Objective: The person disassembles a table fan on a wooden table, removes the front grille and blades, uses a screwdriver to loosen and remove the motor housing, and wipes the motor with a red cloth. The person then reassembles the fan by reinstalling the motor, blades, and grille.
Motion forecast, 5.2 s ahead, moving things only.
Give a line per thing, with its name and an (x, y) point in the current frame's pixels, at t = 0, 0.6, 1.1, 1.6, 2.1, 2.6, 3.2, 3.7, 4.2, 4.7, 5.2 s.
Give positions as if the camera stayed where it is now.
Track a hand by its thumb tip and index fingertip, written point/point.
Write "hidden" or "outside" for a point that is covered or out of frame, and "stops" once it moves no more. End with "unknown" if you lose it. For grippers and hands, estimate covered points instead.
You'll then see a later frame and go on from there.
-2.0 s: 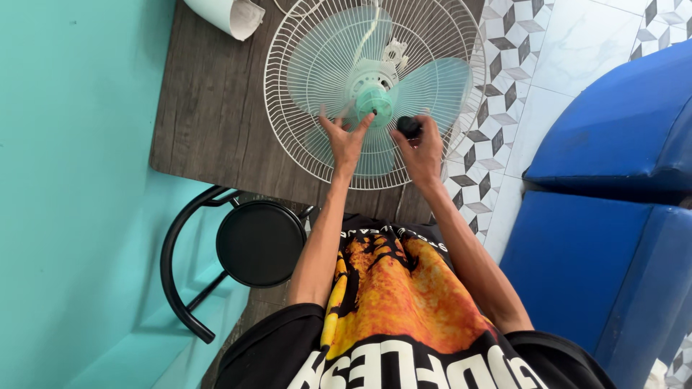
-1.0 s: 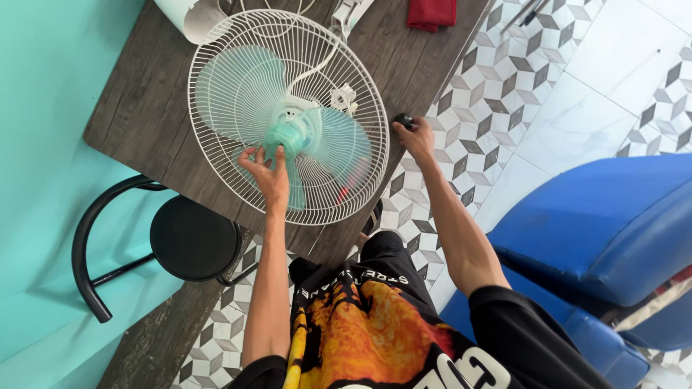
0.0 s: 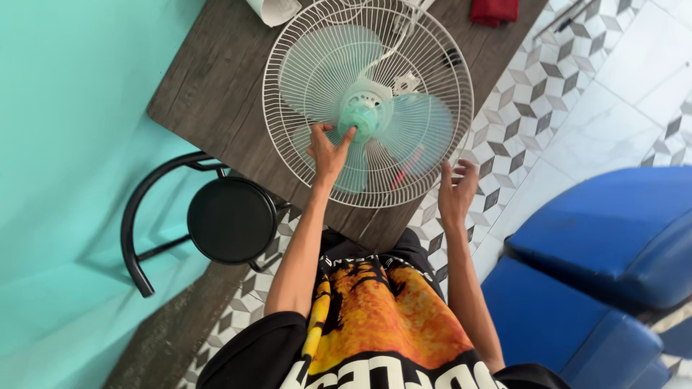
translucent green fan blades: (359, 122) (362, 134) (362, 136) (360, 138) (359, 138) (361, 140) (366, 143) (370, 135) (378, 126) (446, 103) (559, 81)
white wire fan grille: (368, 103) (365, 115) (360, 120) (352, 122) stops
left hand: (355, 132)/(328, 127) (362, 145)/(350, 124) (364, 146)/(352, 123) (360, 146)/(350, 124) (360, 145)/(350, 126) (362, 144)/(353, 128) (364, 146)/(355, 129) (365, 142)/(359, 128) (380, 134)/(374, 129) (444, 103)/(435, 102) (561, 85)/(534, 74)
right hand: (444, 163)/(458, 160) (409, 196)/(412, 188) (410, 195)/(420, 190) (426, 144)/(437, 143) (429, 146)/(439, 149) (432, 142)/(442, 145) (460, 160)/(451, 158) (456, 153)/(440, 151) (466, 131)/(440, 131) (548, 154)/(497, 134) (614, 156)/(622, 140)

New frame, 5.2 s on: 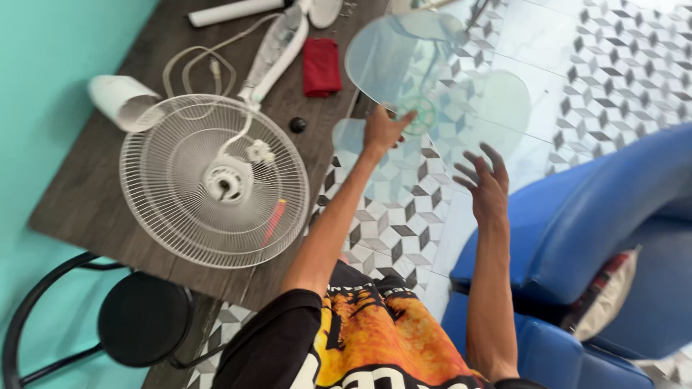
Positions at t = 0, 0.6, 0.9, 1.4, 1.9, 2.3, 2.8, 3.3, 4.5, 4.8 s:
translucent green fan blades: (416, 115) (397, 43) outside outside outside outside outside outside (286, 81) hidden
left hand: (417, 117)/(398, 114) (389, 59)/(375, 66) (379, 22)/(346, 11) outside outside (338, 13)/(321, 9) (339, 46)/(326, 44) (341, 51)/(329, 47) (352, 130)/(351, 127) (353, 148)/(349, 141)
right hand: (479, 160)/(482, 146) (468, 59)/(464, 49) outside outside outside outside outside (357, 1)/outside (351, 125)/(346, 126) (356, 140)/(351, 149)

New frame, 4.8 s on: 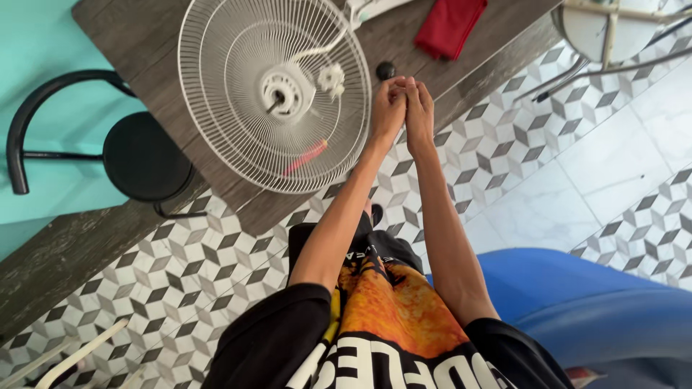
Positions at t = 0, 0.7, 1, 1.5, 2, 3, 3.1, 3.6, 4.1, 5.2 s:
white wire fan grille: (277, 92) (293, 80) (302, 85) (291, 87) (292, 92) (274, 75) (271, 65) outside outside outside
left hand: (404, 88)/(405, 79) (283, 110)/(287, 104) (293, 102)/(296, 102) (301, 99)/(301, 101) (299, 105)/(298, 105) (279, 90)/(277, 89) (280, 87)/(278, 83) (261, 59)/(216, 34) (288, 61)/(267, 42) (310, 94)/(309, 79)
right hand: (413, 80)/(401, 87) (378, 104)/(385, 98) (391, 114)/(387, 112) (382, 121)/(378, 119) (382, 124)/(376, 123) (377, 117)/(373, 114) (378, 111)/(373, 109) (393, 61)/(393, 60) (413, 49)/(414, 47) outside

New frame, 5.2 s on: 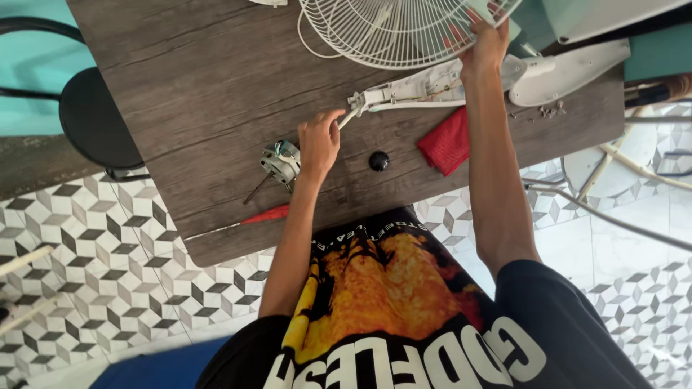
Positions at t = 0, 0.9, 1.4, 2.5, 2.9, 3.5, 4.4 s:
white wire fan grille: (400, 16) (417, 30) stops
red-handled screwdriver: (263, 216) (263, 216) (269, 224) (493, 159) (570, 109) (573, 91) (528, 108)
left hand: (337, 124)/(340, 110) (324, 191)/(328, 188) (268, 240)/(267, 220) (495, 132)/(524, 103) (553, 127)/(566, 100) (518, 126)/(541, 96) (413, 129)/(405, 105)
right hand: (477, 30)/(493, 7) (469, 63)/(478, 56) (361, 193)/(361, 188) (478, 191)/(469, 174) (521, 137)/(530, 129) (538, 105)/(557, 99) (561, 120)/(566, 124)

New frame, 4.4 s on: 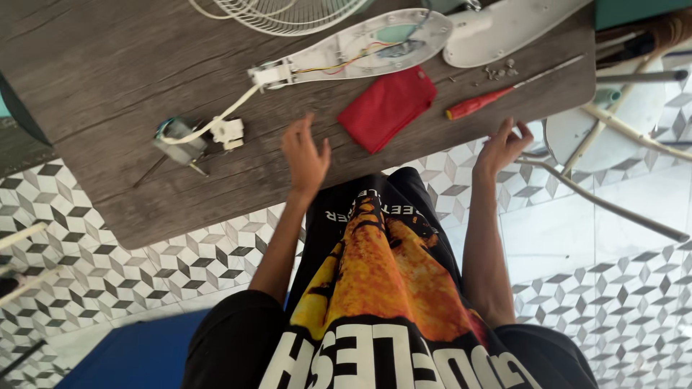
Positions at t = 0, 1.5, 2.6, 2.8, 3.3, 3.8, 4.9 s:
black round blade cap: hidden (410, 139) (388, 107) stops
red cloth: (386, 107) (462, 169) (317, 167) (306, 186) (303, 174) (245, 166) (283, 113)
grey metal fan motor: (181, 142) (181, 142) (202, 138) (204, 133) (227, 159) (245, 156) (263, 142)
left hand: (326, 138)/(310, 113) (407, 150)/(415, 128) (200, 170)/(154, 137) (198, 158)/(166, 138) (179, 157)/(219, 179) (206, 147)/(240, 178) (222, 139)/(248, 161)
right hand: (507, 120)/(517, 123) (445, 195)/(473, 178) (296, 182)/(307, 170) (282, 198)/(294, 182) (276, 188)/(295, 175) (220, 195)/(226, 165) (263, 129)/(276, 117)

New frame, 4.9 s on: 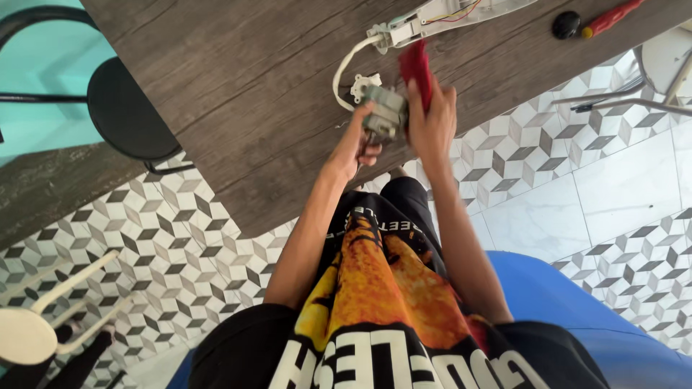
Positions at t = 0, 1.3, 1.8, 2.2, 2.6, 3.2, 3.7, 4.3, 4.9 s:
red cloth: (416, 73) (384, 138) (407, 125) (403, 86) (383, 120) (389, 97) (387, 107) (399, 107) (383, 113)
grey metal fan motor: (383, 112) (368, 110) (371, 121) (375, 121) (360, 123) (366, 127) (361, 115) (354, 116) (366, 129)
left hand: (368, 109)/(385, 132) (352, 102)/(370, 125) (329, 122)/(381, 129) (356, 135)/(364, 126) (339, 116)/(353, 140) (340, 113)/(354, 126) (352, 115)/(358, 120) (331, 107)/(358, 129) (337, 113)/(358, 138)
right hand: (417, 90)/(425, 76) (378, 153)/(388, 131) (404, 125)/(410, 114) (404, 87)/(407, 84) (382, 138)/(389, 122) (391, 107)/(401, 101) (388, 124)/(400, 110) (394, 112)/(404, 106) (393, 114)/(399, 103)

